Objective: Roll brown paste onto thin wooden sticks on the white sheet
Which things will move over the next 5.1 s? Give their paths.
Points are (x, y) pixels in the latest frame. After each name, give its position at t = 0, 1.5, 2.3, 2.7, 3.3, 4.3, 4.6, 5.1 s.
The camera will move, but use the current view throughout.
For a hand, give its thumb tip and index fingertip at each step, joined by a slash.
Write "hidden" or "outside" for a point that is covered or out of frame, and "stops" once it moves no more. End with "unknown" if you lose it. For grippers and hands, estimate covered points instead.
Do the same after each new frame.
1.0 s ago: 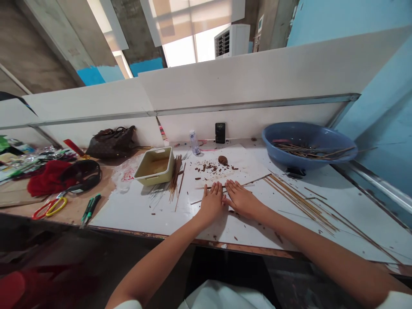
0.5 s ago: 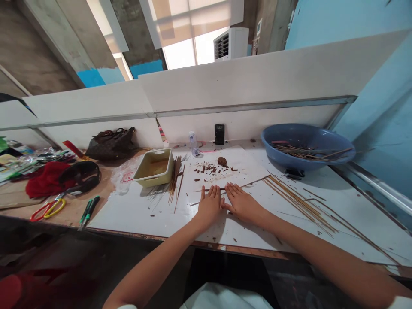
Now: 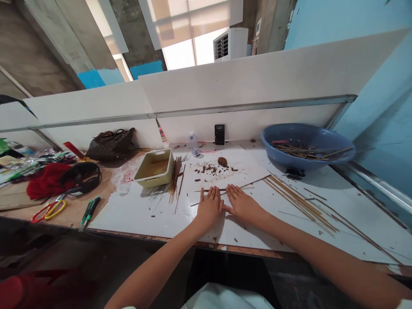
left hand: (221, 200)/(219, 187) (217, 194)/(215, 184) (214, 199)/(214, 186) (212, 199)/(212, 187) (212, 198)/(211, 187) (210, 201)/(210, 188) (211, 194)/(208, 183) (222, 202)/(219, 186)
right hand: (222, 205)/(225, 188) (221, 202)/(225, 185) (222, 205)/(226, 188) (223, 205)/(225, 188) (222, 204)/(225, 187) (223, 203)/(226, 186) (221, 195)/(225, 181) (219, 197)/(219, 185)

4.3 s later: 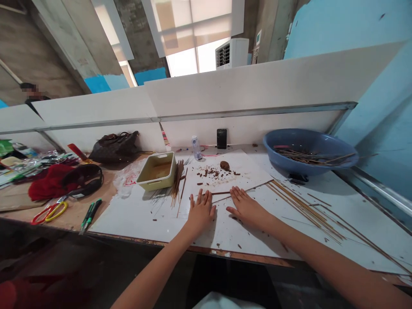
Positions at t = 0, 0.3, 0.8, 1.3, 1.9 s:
left hand: (213, 204)/(213, 192) (213, 198)/(211, 186) (225, 205)/(222, 189) (224, 206)/(223, 190) (219, 201)/(218, 186)
right hand: (226, 207)/(229, 190) (224, 198)/(228, 185) (222, 201)/(221, 189) (216, 204)/(220, 190) (217, 197)/(221, 186)

